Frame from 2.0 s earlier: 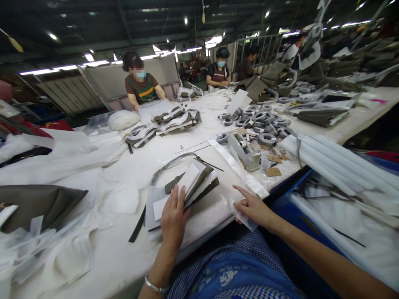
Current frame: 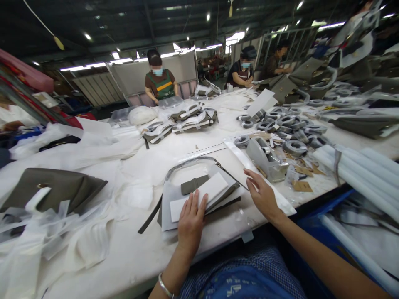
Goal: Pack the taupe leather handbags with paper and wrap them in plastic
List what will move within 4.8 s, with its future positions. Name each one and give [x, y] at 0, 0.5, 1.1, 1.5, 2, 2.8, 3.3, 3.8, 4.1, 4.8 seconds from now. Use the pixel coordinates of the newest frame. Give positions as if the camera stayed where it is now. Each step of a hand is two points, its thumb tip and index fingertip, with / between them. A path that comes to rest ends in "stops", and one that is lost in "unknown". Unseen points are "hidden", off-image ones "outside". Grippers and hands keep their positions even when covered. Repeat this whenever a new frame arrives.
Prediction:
translucent plastic strip: [241, 220] [241, 220] [237, 207] [214, 175] [213, 174] [220, 183] [229, 193] [230, 191] [228, 190] [225, 189]
left hand: [198, 212]/[205, 195] [205, 215]/[213, 200] [218, 214]/[220, 199] [218, 213]/[219, 198] [219, 212]/[219, 198] [218, 211]/[219, 197] [217, 212]/[220, 196] [228, 217]/[227, 196] [236, 216]/[228, 196] [237, 213]/[227, 195]
right hand: [246, 181]/[242, 170] [233, 203]/[220, 197] [219, 183]/[215, 183] [211, 169]/[218, 171] [206, 169]/[208, 167] [232, 185]/[221, 187] [243, 203]/[228, 201] [243, 209]/[231, 202] [244, 222]/[232, 205] [241, 210]/[230, 201]

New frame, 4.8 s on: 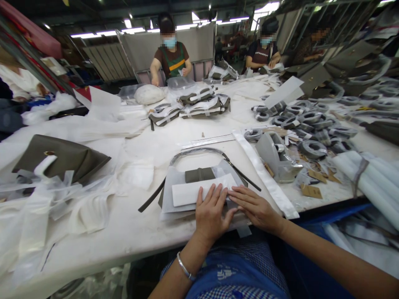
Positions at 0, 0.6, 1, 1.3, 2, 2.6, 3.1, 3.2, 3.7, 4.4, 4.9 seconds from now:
translucent plastic strip: [228, 184] [232, 192] [232, 193] [231, 189] [232, 189] [232, 188] [241, 212] [240, 206] [232, 196] [232, 193] [232, 191]
left hand: [236, 209]/[229, 189] [229, 200]/[228, 189] [227, 201]/[228, 189] [226, 200]/[229, 190] [226, 201]/[229, 190] [226, 201]/[229, 190] [226, 203]/[231, 192] [226, 204]/[232, 193] [224, 202]/[228, 195] [221, 201]/[228, 191] [218, 199]/[228, 192]
right hand: [241, 206]/[230, 196] [218, 178]/[213, 173] [215, 174]/[216, 174] [233, 189]/[226, 186] [244, 217]/[238, 202] [248, 230]/[238, 228] [259, 240]/[247, 241] [254, 228]/[243, 229] [226, 181]/[226, 183] [231, 178]/[231, 178] [282, 148]/[285, 156]

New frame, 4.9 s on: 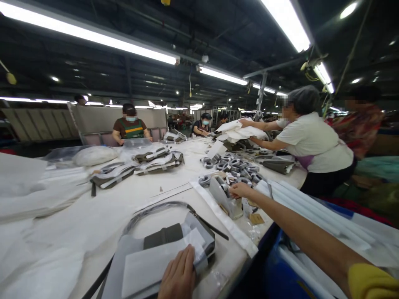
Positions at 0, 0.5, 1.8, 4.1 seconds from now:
piece of clear tape: [229, 191] [228, 188] [251, 213] [189, 249]
left hand: [183, 267]/[192, 249] [184, 268]/[192, 249] [186, 268]/[192, 249] [190, 260]/[196, 254]
right hand: [225, 187]/[229, 193] [226, 183]/[226, 186] [251, 215]/[252, 216] [184, 231]/[183, 222]

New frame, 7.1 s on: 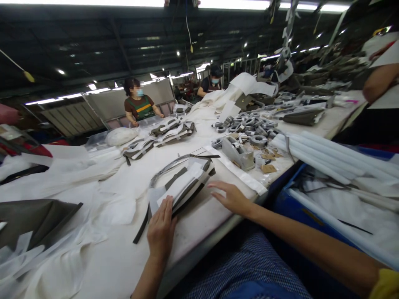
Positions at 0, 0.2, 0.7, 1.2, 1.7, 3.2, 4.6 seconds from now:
taupe handbag with white padding: [182, 187] [181, 183] [180, 186] [180, 186] [176, 182] [195, 201] [196, 199]
translucent plastic strip: hidden [238, 172] [231, 167] [225, 181] [217, 207] [178, 200] [178, 217]
left hand: [172, 213]/[170, 198] [172, 213]/[171, 198] [169, 212]/[171, 199] [171, 212]/[169, 198] [167, 210]/[160, 196] [191, 229]/[196, 214] [190, 234]/[190, 222]
right hand: [214, 192]/[209, 187] [239, 176]/[233, 170] [237, 168]/[235, 172] [227, 192]/[224, 194] [205, 211]/[203, 191] [169, 188]/[175, 185] [187, 222]/[181, 222]

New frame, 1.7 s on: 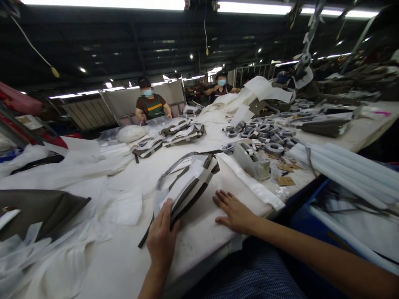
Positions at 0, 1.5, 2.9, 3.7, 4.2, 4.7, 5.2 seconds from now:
taupe handbag with white padding: [186, 186] [205, 209] [207, 207] [211, 206] stops
translucent plastic strip: [228, 218] [185, 204] [188, 226] [192, 226] [197, 231] [200, 238] [206, 250]
left hand: [175, 215]/[169, 201] [201, 241]/[207, 224] [198, 245]/[199, 232] [192, 243]/[200, 226] stops
right hand: [215, 221]/[213, 198] [177, 190]/[183, 188] [197, 233]/[190, 231] [193, 202]/[190, 197] [190, 212]/[189, 213] [228, 273]/[214, 272] [224, 285]/[218, 290]

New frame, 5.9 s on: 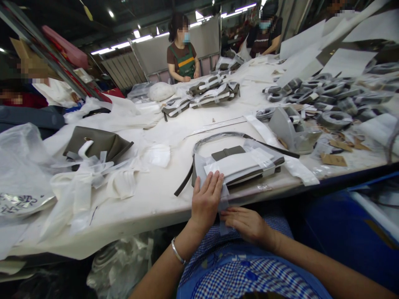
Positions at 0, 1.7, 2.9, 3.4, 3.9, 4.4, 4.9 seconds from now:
translucent plastic strip: [223, 199] [224, 197] [215, 170] stops
piece of clear tape: hidden hidden hidden [300, 118] [305, 117] [330, 146] [329, 149]
left hand: [219, 191]/[224, 176] [217, 189]/[224, 184] [217, 187]/[219, 172] [213, 186]/[220, 171] [214, 186]/[220, 171] [214, 184]/[222, 170] [215, 184]/[218, 170]

